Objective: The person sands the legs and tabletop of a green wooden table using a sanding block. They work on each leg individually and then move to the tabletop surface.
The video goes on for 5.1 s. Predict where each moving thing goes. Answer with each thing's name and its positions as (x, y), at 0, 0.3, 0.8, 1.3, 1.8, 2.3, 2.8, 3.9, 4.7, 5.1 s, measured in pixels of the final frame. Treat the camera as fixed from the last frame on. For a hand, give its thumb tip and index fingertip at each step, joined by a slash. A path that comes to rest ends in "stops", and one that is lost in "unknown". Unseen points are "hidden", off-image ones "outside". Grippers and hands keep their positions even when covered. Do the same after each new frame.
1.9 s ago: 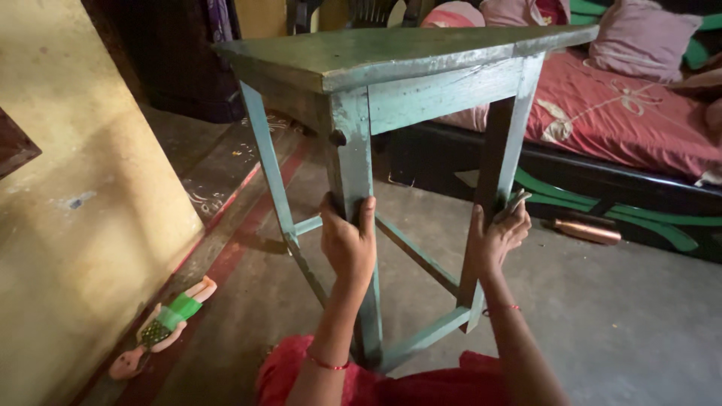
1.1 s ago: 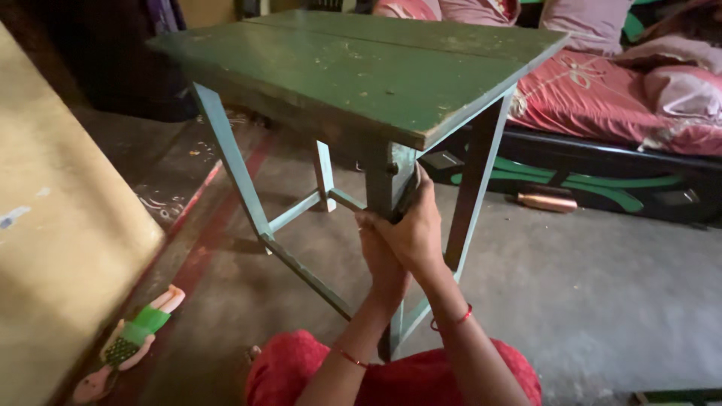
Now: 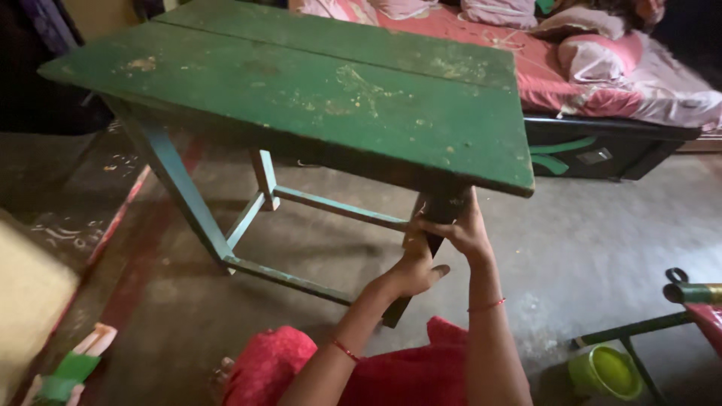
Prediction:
green wooden table: (316, 77) (307, 75) (293, 75) stops
small grey sanding pad: hidden hidden hidden (494, 217) (464, 170) (423, 153) (425, 153) (487, 160) (347, 117) (469, 117)
left hand: (450, 269)/(419, 212) (451, 277)/(429, 218) (444, 271)/(421, 221) (344, 192)/(352, 176) (342, 162)/(316, 123) (237, 138)/(230, 102) (219, 122)/(225, 104) (245, 141)/(213, 107) (239, 139)/(215, 114) (251, 149)/(213, 116)
right hand: (420, 223)/(448, 174) (424, 228)/(449, 186) (424, 231)/(450, 187) (484, 210)/(486, 200) (445, 172)/(474, 158) (390, 167)/(404, 152) (403, 169)/(404, 160) (482, 172)/(475, 174) (349, 131)/(341, 110) (453, 118)/(464, 106)

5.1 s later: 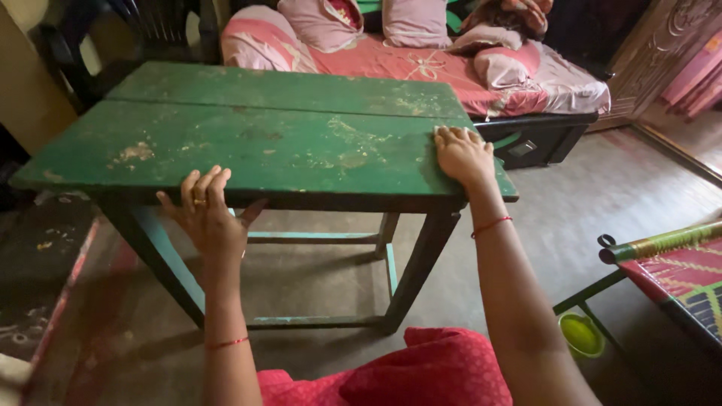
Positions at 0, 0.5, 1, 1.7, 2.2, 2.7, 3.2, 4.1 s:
small grey sanding pad: (449, 135) (444, 138) (452, 150) (454, 164) (401, 128) (360, 99) (344, 94) (356, 92)
left hand: (268, 199)/(227, 174) (220, 205)/(225, 178) (209, 206)/(220, 195) (359, 95)/(335, 67) (355, 97)/(334, 72) (359, 96)/(330, 58) (368, 114)/(360, 91) (379, 102)/(370, 86)
right hand: (437, 139)/(441, 127) (429, 144)/(435, 131) (437, 163)/(443, 143) (430, 188)/(438, 155) (378, 94)/(391, 62) (382, 71)/(383, 52) (393, 84)/(398, 68) (392, 85)/(397, 67)

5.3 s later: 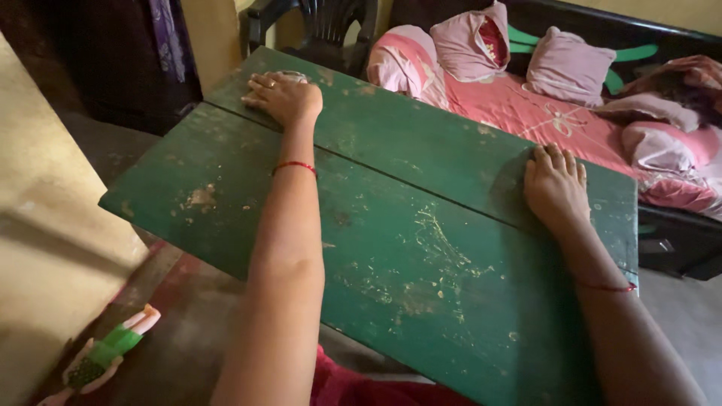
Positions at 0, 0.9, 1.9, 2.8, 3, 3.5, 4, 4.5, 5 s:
small grey sanding pad: (284, 81) (351, 84) (287, 63) (310, 94) (253, 86) (276, 105) (479, 197) (340, 103) (458, 166)
left hand: (303, 79)/(265, 70) (354, 89)/(351, 75) (296, 62)/(285, 57) (314, 103)/(314, 87) (264, 91)/(245, 73) (287, 104)/(252, 92) (493, 219)/(483, 174) (348, 108)/(331, 85) (465, 183)/(457, 160)

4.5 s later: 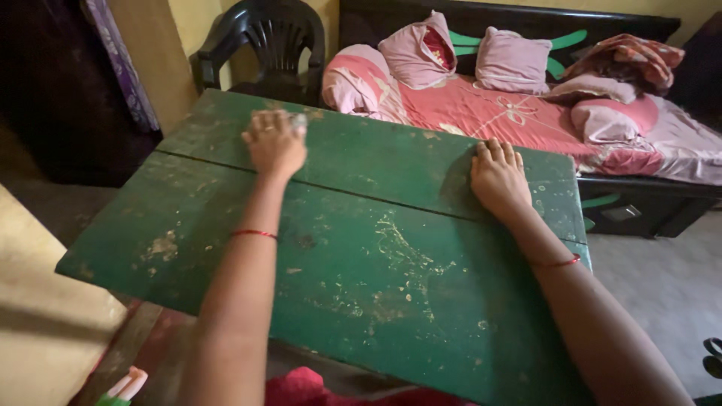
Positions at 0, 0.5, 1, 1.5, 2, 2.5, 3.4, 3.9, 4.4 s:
small grey sanding pad: (290, 124) (408, 166) (401, 182) (532, 148) (406, 179) (529, 154) (553, 183) (559, 205) (512, 296)
left hand: (298, 127)/(278, 108) (417, 180)/(407, 160) (373, 149)/(349, 126) (377, 152)/(350, 129) (375, 150)/(351, 129) (378, 153)/(352, 129) stops
right hand: (474, 161)/(482, 142) (473, 160)/(481, 142) (395, 197)/(396, 164) (516, 139)/(541, 127) (402, 193)/(401, 160) (516, 156)/(541, 137) (540, 196)/(548, 172) (547, 218)/(560, 190) (508, 316)/(499, 267)

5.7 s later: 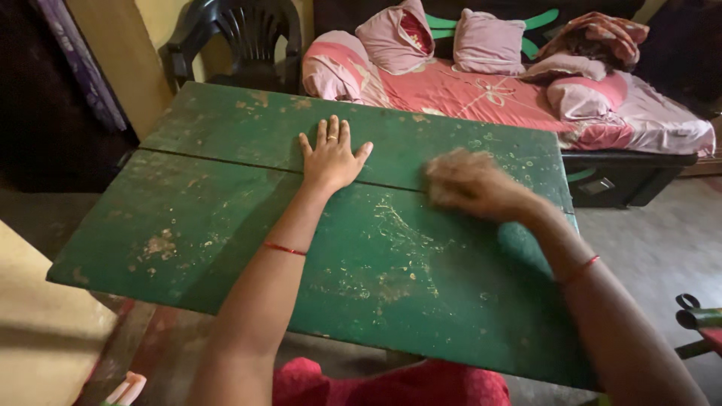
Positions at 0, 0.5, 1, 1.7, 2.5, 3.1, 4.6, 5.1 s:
small grey sanding pad: (442, 183) (404, 197) (432, 209) (429, 189) (427, 170) (404, 201) (255, 132) (205, 123)
left hand: (369, 145)/(341, 120) (369, 143)/(342, 117) (368, 144)/(340, 118) (367, 144)/(341, 118) (368, 144)/(341, 118) (367, 145)/(339, 119) (269, 128)/(229, 119) (214, 120)/(195, 117)
right hand: (440, 201)/(425, 171) (399, 220)/(398, 184) (439, 228)/(413, 203) (410, 236)/(415, 221) (426, 188)/(446, 153) (456, 175)/(469, 147) (452, 177)/(463, 150) (451, 180)/(461, 151)

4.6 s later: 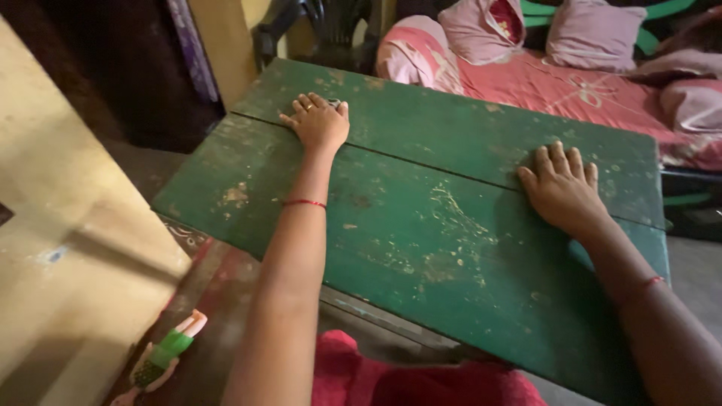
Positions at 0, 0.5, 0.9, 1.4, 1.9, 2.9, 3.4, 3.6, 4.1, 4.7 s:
small grey sanding pad: (328, 107) (286, 94) (266, 95) (346, 124) (505, 208) (249, 123) (240, 124) (237, 125) (303, 163) (522, 235)
left hand: (342, 104)/(307, 92) (295, 92)/(278, 87) (278, 91)/(248, 85) (353, 120)/(328, 107) (530, 224)/(510, 181) (261, 123)/(240, 113) (247, 119)/(219, 114) (245, 122)/(220, 117) (312, 161)/(288, 146) (543, 251)/(527, 207)
right hand: (523, 175)/(540, 148) (521, 179)/(537, 149) (511, 177)/(537, 149) (507, 170)/(538, 146) (508, 167)/(538, 143) (514, 174)/(543, 148) (513, 174)/(541, 148) (511, 172)/(539, 145) stops

